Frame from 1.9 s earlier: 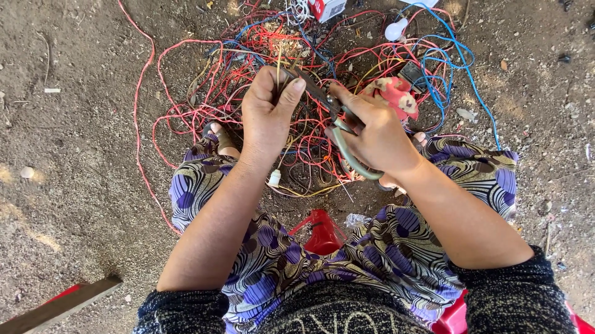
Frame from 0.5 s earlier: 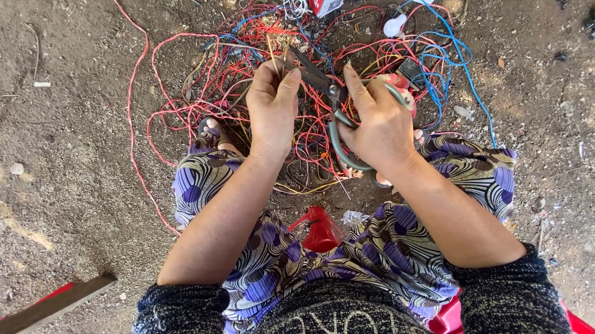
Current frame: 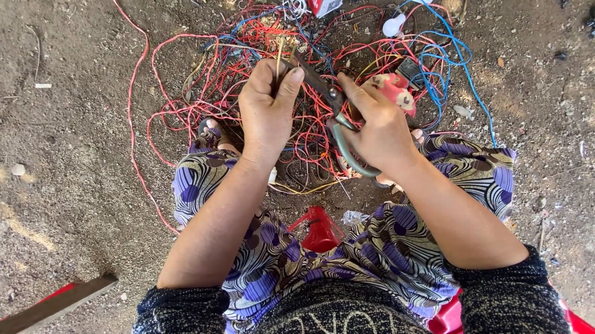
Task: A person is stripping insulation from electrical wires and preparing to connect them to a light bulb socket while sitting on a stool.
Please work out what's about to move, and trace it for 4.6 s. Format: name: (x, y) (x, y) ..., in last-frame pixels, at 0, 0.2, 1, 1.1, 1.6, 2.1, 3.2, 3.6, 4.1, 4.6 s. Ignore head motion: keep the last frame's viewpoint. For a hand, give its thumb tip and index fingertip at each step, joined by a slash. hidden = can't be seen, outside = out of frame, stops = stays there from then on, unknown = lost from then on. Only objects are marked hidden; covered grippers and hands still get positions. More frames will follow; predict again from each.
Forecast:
yellow wire with white socket: (277, 74) (277, 67) (270, 70) (269, 69) (269, 76) (259, 76) (275, 78) (278, 72) (272, 69) (272, 69)
left hand: (298, 73)/(290, 83) (292, 70)/(293, 73) (279, 75)/(289, 72) (278, 76)/(289, 74) (277, 84)/(287, 84) (267, 86)/(281, 79) (289, 79)/(293, 66) (286, 74)/(294, 67) (280, 71)/(287, 53) (286, 67)/(290, 68)
right hand: (332, 123)/(341, 76) (333, 131)/(329, 100) (334, 107)/(340, 65) (333, 110)/(338, 69) (345, 122)/(339, 79) (332, 125)/(332, 91) (332, 120)/(326, 76) (336, 120)/(330, 74) (336, 122)/(328, 74) (331, 114)/(326, 69)

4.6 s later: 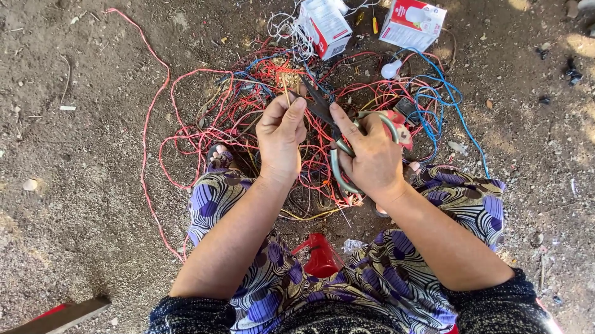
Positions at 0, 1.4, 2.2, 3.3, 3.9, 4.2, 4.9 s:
large scissors with grey-green handles: (334, 126) (339, 135) (345, 122) (379, 89) (342, 124) (340, 127) (337, 122)
yellow wire with white socket: (288, 100) (288, 104) (288, 98) (354, 122) (289, 98) stops
left hand: (300, 99)/(304, 101) (292, 104)/(303, 110) (292, 102)/(300, 83) (359, 138)/(366, 123) (295, 102)/(301, 84) (295, 102)/(300, 86) (298, 107)/(303, 96)
right hand: (337, 141)/(334, 103) (346, 146)/(338, 112) (352, 143)/(346, 102) (371, 103)/(381, 64) (348, 147)/(342, 107) (346, 148)/(339, 108) (341, 139)/(336, 103)

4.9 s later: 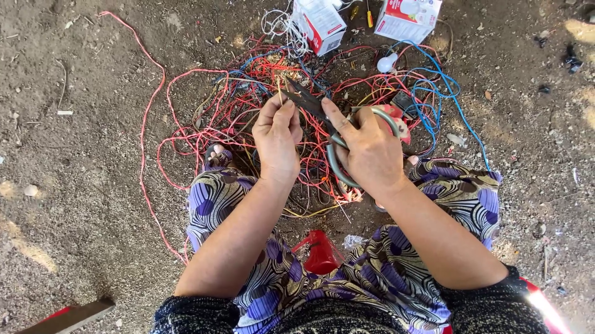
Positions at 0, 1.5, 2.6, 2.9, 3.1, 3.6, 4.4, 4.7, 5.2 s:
large scissors with grey-green handles: (328, 119) (337, 120) (341, 121) (341, 124) (332, 119) (327, 118) (364, 92) (332, 119) (328, 119)
yellow wire with white socket: (281, 98) (282, 102) (276, 103) (274, 101) (275, 99) (274, 101) (291, 106) (275, 100) (275, 102)
left hand: (289, 104)/(293, 93) (286, 109)/(295, 101) (284, 106)/(291, 98) (282, 104)/(286, 89) (284, 102)/(291, 90) (284, 102)/(287, 97) (303, 113)/(307, 102) (285, 101)/(289, 87) (285, 103)/(287, 95)
right hand: (333, 136)/(326, 100) (350, 146)/(336, 105) (344, 139)/(337, 103) (335, 151)/(339, 100) (345, 145)/(331, 107) (337, 139)/(325, 102) (367, 111)/(366, 70) (340, 138)/(333, 104) (336, 139)/(327, 105)

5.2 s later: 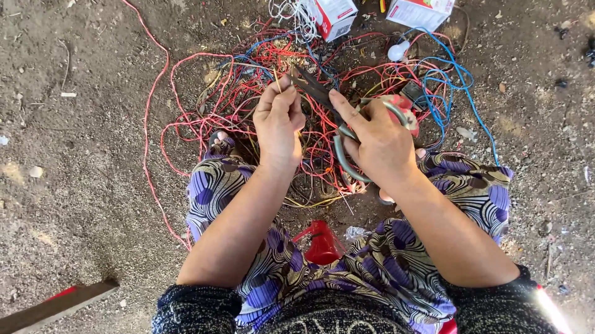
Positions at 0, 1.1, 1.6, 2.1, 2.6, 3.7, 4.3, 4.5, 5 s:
large scissors with grey-green handles: (335, 109) (357, 119) (346, 110) (344, 116) (357, 115) (337, 110) (341, 115) (344, 117) (360, 116)
yellow wire with white socket: (280, 89) (295, 96) (284, 90) (282, 91) (278, 89) (284, 93) (291, 91) (293, 89) (288, 88)
left hand: (290, 90)/(292, 81) (296, 97)/(308, 95) (294, 96)/(301, 87) (291, 98)/(300, 89) (293, 90)/(301, 79) (296, 90)/(302, 94) (298, 89)/(308, 96) (299, 93)/(308, 96) (297, 90)/(309, 85)
right hand: (341, 129)/(334, 93) (363, 135)/(349, 101) (357, 132)/(346, 93) (355, 132)/(343, 97) (348, 149)/(360, 89) (347, 130)/(337, 89) (350, 129)/(341, 93) (352, 134)/(342, 98) (352, 141)/(355, 86)

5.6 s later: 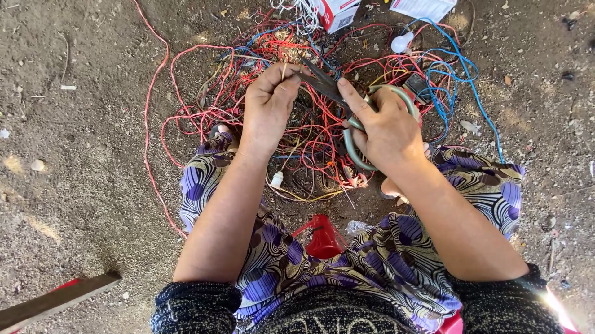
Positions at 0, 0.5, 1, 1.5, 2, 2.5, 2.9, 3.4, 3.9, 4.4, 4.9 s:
large scissors with grey-green handles: (343, 100) (347, 101) (340, 101) (341, 107) (344, 109) (353, 121) (354, 117) (373, 101) (382, 92) (388, 97) (400, 89)
yellow wire with white socket: (284, 76) (290, 82) (282, 80) (288, 86) (295, 86) (295, 84) (292, 85) (314, 89) (343, 107) stops
left hand: (295, 78)/(308, 74) (302, 84)/(316, 78) (293, 82)/(305, 75) (296, 86)/(308, 86) (298, 88)/(313, 93) (301, 87)/(312, 92) (303, 86)/(317, 88) (322, 99)/(333, 97) (349, 120)/(346, 119) (350, 123)/(351, 122) (349, 120)/(351, 120)
right hand: (351, 125)/(345, 80) (351, 117)/(349, 78) (349, 126)/(341, 85) (346, 127)/(341, 86) (350, 125)/(343, 88) (353, 139)/(341, 107) (366, 138)/(336, 104) (359, 126)/(360, 87) (361, 118)/(365, 75) (364, 116)/(373, 71) (374, 103)/(383, 64)

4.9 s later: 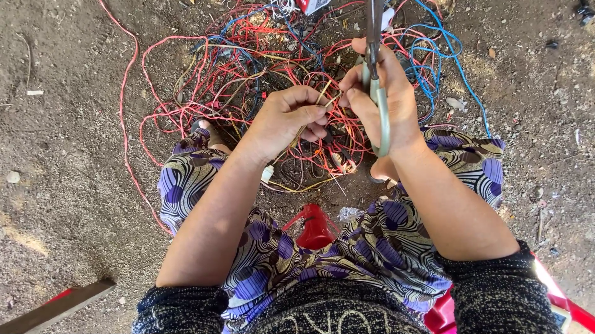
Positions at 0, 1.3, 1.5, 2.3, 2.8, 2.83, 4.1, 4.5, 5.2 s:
large scissors with grey-green handles: (374, 74) (372, 80) (363, 86) (353, 88) (348, 94) (348, 94) (368, 85) (368, 77) (360, 81)
yellow wire with white socket: (320, 100) (305, 95) (306, 94) (303, 98) (301, 98) (301, 98) (309, 91) (316, 99) (321, 104)
left hand: (323, 110)/(326, 110) (311, 94)/(321, 94) (311, 95)/(321, 95) (310, 93)/(319, 93) (308, 92)/(316, 92) (308, 92)/(316, 92) (306, 100)/(312, 101) (311, 106)/(321, 111) (311, 107)/(309, 112)
right hand: (348, 90)/(353, 48) (345, 97)/(361, 44) (341, 101)/(350, 52) (338, 99)/(341, 62) (339, 105)/(343, 63) (340, 103)/(343, 63) (343, 95)/(357, 48) (341, 98)/(346, 58) (337, 107)/(341, 60)

